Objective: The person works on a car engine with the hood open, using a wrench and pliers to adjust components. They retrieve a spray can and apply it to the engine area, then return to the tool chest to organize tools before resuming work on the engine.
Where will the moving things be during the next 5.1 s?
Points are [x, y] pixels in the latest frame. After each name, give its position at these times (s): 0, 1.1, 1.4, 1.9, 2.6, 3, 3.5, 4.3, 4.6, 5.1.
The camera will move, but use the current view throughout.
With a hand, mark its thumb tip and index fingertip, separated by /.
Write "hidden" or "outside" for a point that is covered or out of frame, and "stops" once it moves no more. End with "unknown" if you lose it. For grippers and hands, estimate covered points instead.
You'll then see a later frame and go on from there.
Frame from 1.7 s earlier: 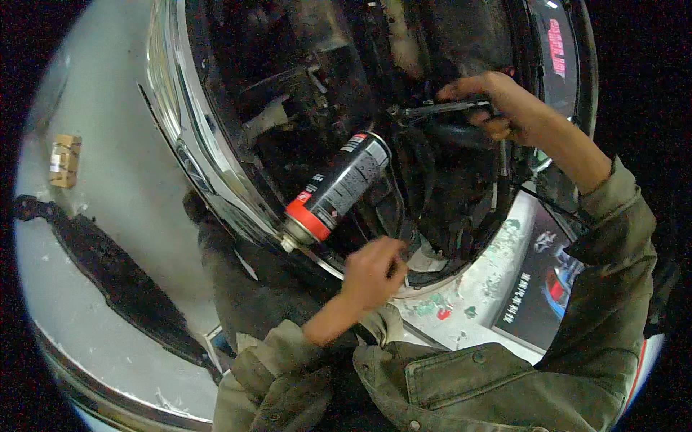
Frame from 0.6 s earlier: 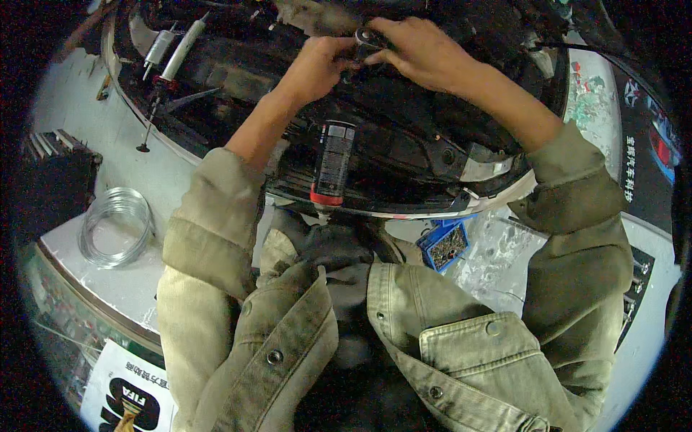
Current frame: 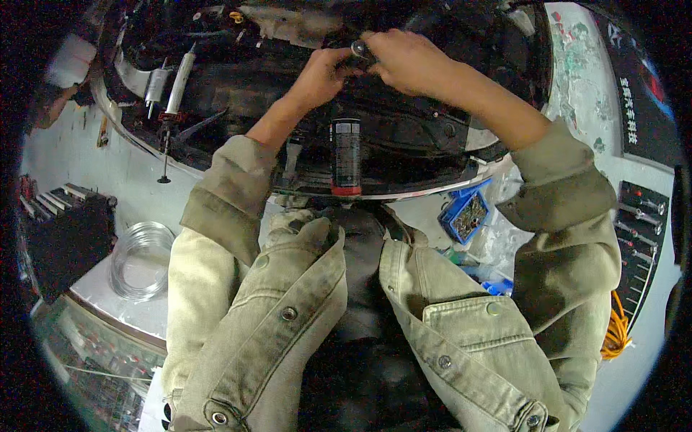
ratchet wrench with black grip: [389, 58] [377, 53] [371, 49] [363, 44] [370, 48] [361, 49] [366, 50] [367, 46] [366, 45] [377, 53]
left hand: [357, 70]/[364, 57] [346, 69]/[358, 59] [343, 70]/[356, 60] [341, 71]/[347, 65] [349, 69]/[357, 63] [337, 43]/[353, 39] [334, 37]/[354, 42] [340, 37]/[356, 50] [346, 38]/[362, 53] [353, 40]/[365, 57]
right hand: [381, 68]/[371, 45] [366, 71]/[357, 39] [370, 66]/[355, 41] [362, 65]/[350, 45] [373, 63]/[350, 39] [345, 54]/[358, 25] [374, 65]/[361, 39] [364, 67]/[357, 42] [372, 57]/[363, 42] [376, 67]/[370, 54]

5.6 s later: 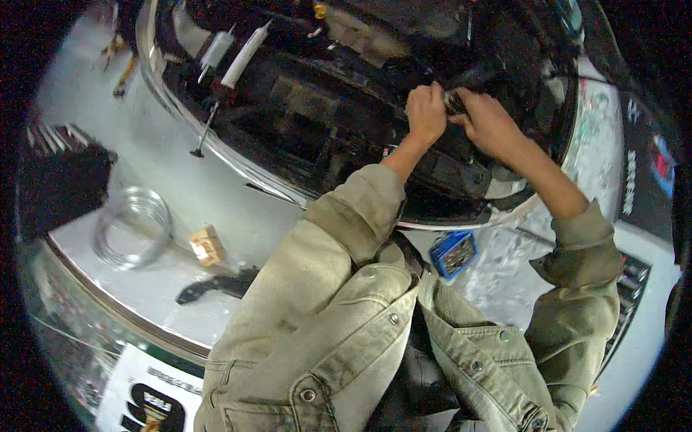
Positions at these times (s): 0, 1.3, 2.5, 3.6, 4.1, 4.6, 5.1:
ratchet wrench with black grip: [471, 114] [475, 109] [472, 125] [468, 122] [464, 120] [466, 126] [457, 95]
left hand: [444, 92]/[435, 100] [445, 93]/[440, 101] [436, 95]/[430, 99] [429, 87]/[428, 104] [427, 87]/[426, 96] [428, 82]/[425, 101] [423, 83]/[422, 95]
right hand: [459, 126]/[457, 102] [457, 115]/[460, 92] [448, 110]/[459, 109] [442, 110]/[454, 114] [442, 110]/[454, 103] [440, 110]/[456, 115] [449, 105]/[453, 91]

